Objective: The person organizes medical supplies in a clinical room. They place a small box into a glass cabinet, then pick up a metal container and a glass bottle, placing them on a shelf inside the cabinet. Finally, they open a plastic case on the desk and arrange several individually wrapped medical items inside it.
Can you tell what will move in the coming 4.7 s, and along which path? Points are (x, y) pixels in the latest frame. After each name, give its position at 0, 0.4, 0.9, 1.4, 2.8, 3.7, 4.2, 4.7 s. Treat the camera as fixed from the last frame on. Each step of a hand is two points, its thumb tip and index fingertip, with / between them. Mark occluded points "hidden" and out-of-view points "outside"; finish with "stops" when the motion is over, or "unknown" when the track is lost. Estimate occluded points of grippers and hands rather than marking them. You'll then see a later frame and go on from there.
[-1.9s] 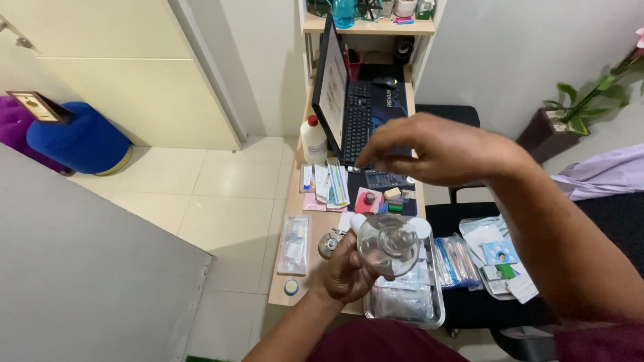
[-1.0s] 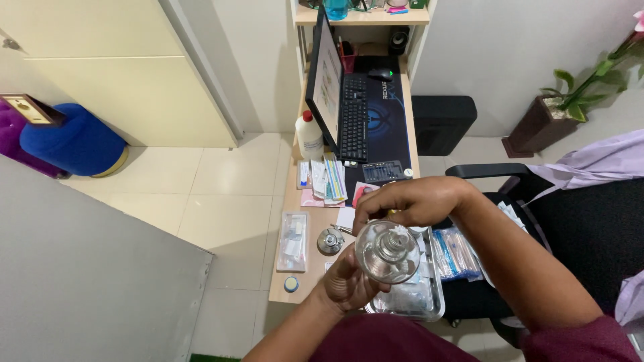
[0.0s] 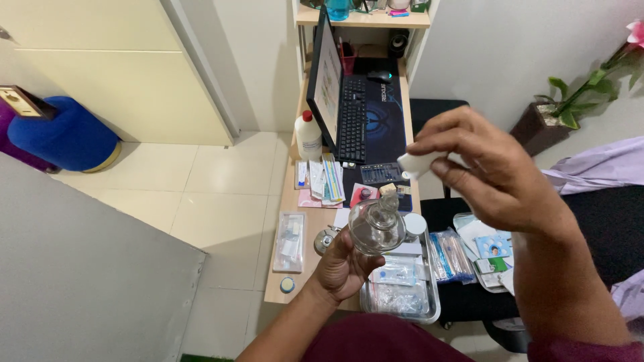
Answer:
clear glass spirit lamp bottle: (377, 227) (381, 230) (384, 234) (379, 232) (380, 219) (385, 241) (443, 260) (452, 248)
white plastic lamp cap: (419, 163) (404, 189) (392, 194) (439, 189) (396, 199) (400, 231) (460, 254) (465, 238)
round metal burner container: (325, 241) (325, 241) (325, 241) (325, 241) (325, 241) (325, 241) (345, 244) (364, 240)
left hand: (346, 234)/(376, 214) (350, 235)/(381, 214) (352, 237)/(386, 213) (347, 235)/(383, 210) (361, 235)/(367, 204) (374, 267)/(357, 229) (349, 260)/(323, 230) (359, 249)/(332, 223)
right hand: (433, 168)/(413, 157) (404, 207)/(387, 189) (391, 202)/(385, 191) (448, 197)/(443, 174) (401, 208)/(390, 184) (371, 274)/(379, 216) (437, 294)/(443, 236) (452, 278)/(451, 222)

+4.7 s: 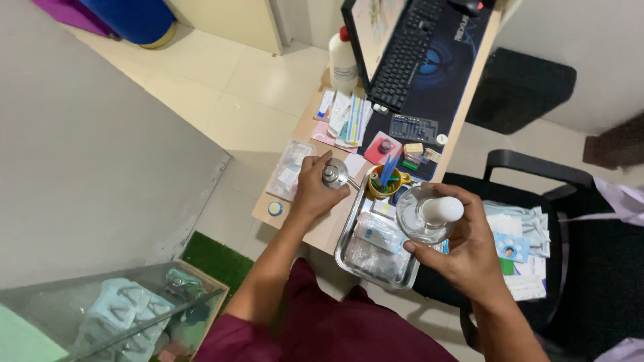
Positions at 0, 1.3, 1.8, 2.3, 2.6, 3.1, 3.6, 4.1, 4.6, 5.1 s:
clear glass spirit lamp bottle: (424, 215) outside outside outside outside outside outside outside outside outside
white plastic lamp cap: (443, 210) outside outside outside outside outside outside outside outside outside
round metal burner container: (335, 174) outside outside outside outside outside outside outside outside outside
glass cabinet door with blue signs: (126, 332) (126, 332) (126, 332) (126, 332) (126, 332) (126, 332) (126, 332) (126, 332) (126, 332) outside
left hand: (345, 188)/(329, 152) outside outside outside outside outside outside outside outside outside
right hand: (408, 245)/(437, 187) outside outside outside outside outside outside outside outside unknown

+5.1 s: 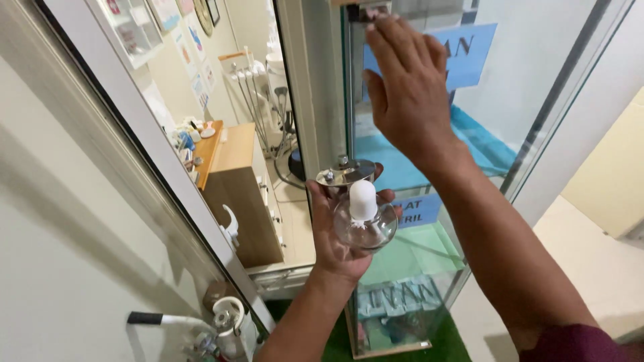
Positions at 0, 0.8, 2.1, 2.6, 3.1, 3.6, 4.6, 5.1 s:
clear glass spirit lamp bottle: (365, 223) (338, 210) (434, 233) (484, 230) (474, 226) (447, 171) (427, 104) (419, 104)
white plastic lamp cap: (363, 200) (329, 186) (438, 207) (483, 204) (472, 204) (456, 153) (433, 88) (424, 89)
round metal burner container: (344, 176) (307, 165) (410, 187) (451, 186) (443, 187) (414, 149) (392, 108) (396, 113)
glass cabinet door with blue signs: (433, 171) (441, 162) hidden hidden hidden (633, 202) hidden hidden
left hand: (304, 185)/(362, 165) (270, 181)/(323, 152) (372, 193)/(422, 177) (420, 199)/(455, 173) (415, 200)/(442, 175) (400, 162)/(413, 149) (406, 115)/(381, 105) (403, 121)/(389, 108)
right hand: (369, 71)/(374, 31) (335, 68)/(342, 24) unknown

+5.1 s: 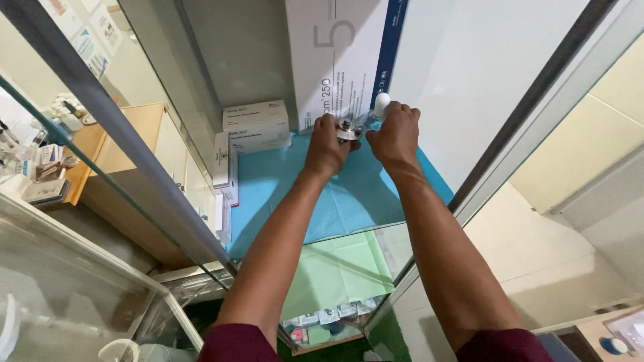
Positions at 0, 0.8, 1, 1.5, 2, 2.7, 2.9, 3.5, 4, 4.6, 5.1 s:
clear glass spirit lamp bottle: (375, 123) (379, 121) (381, 120) (383, 120) (388, 122) (392, 128) (391, 127) (389, 130) (390, 126) (383, 142) (383, 142)
white plastic lamp cap: (381, 104) (384, 103) (385, 101) (388, 100) (392, 104) (397, 110) (397, 109) (395, 110) (396, 108) (386, 121) (386, 121)
round metal burner container: (347, 132) (348, 133) (348, 132) (351, 131) (357, 134) (361, 140) (361, 140) (358, 140) (357, 137) (349, 151) (349, 151)
left hand: (356, 142)/(339, 125) (354, 149)/(331, 128) (357, 150)/(330, 128) (355, 148)/(333, 129) (361, 147)/(337, 131) (363, 151)/(342, 135) (362, 151)/(342, 134) (362, 154)/(338, 136) (357, 154)/(330, 128) (362, 202)/(332, 177) (421, 329)/(407, 292)
right hand: (371, 137)/(389, 111) (378, 137)/(396, 126) (379, 136)/(392, 133) (377, 132)/(389, 135) (378, 133)/(391, 132) (379, 138)/(390, 137) (379, 136)/(389, 137) (379, 137)/(389, 138) (377, 139)/(389, 135) (387, 235)/(391, 218) outside

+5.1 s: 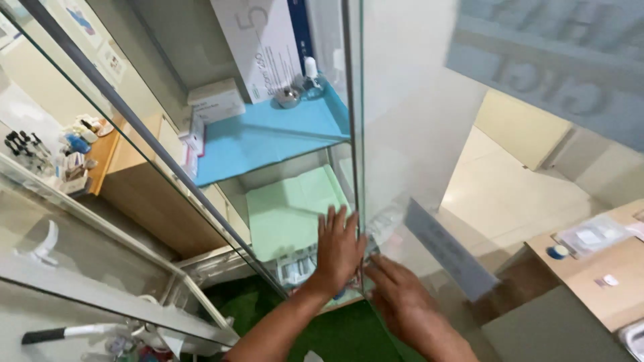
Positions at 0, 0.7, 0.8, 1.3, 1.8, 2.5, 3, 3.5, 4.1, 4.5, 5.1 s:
left hand: (366, 244)/(353, 217) outside/(369, 348) outside/(362, 356) outside outside outside/(634, 346) outside outside outside outside outside
right hand: (375, 293)/(372, 266) outside outside outside outside outside outside outside outside outside outside

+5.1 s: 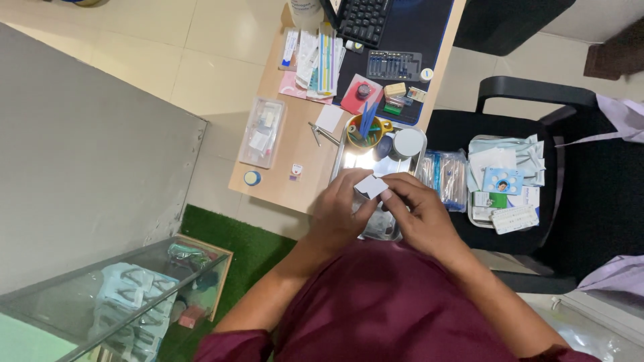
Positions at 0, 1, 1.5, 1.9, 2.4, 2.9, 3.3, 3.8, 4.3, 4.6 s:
syringe with yellow label: hidden hidden hidden hidden hidden hidden hidden (416, 152) (433, 131) (420, 132)
left hand: (375, 197)/(370, 174) (376, 203)/(369, 171) (378, 198)/(364, 178) (361, 191)/(367, 178) (364, 196)/(367, 175) (358, 196)/(373, 175) (351, 198)/(365, 171) (370, 197)/(361, 159) (366, 195)/(356, 145) (370, 200)/(367, 132)
right hand: (385, 194)/(376, 185) (378, 210)/(373, 179) (379, 214)/(376, 188) (384, 217)/(380, 200) (380, 216)/(384, 201) (381, 211)/(375, 197) (386, 214)/(388, 201) (460, 143)/(462, 130) (484, 129)/(488, 117) (470, 128)/(471, 121)

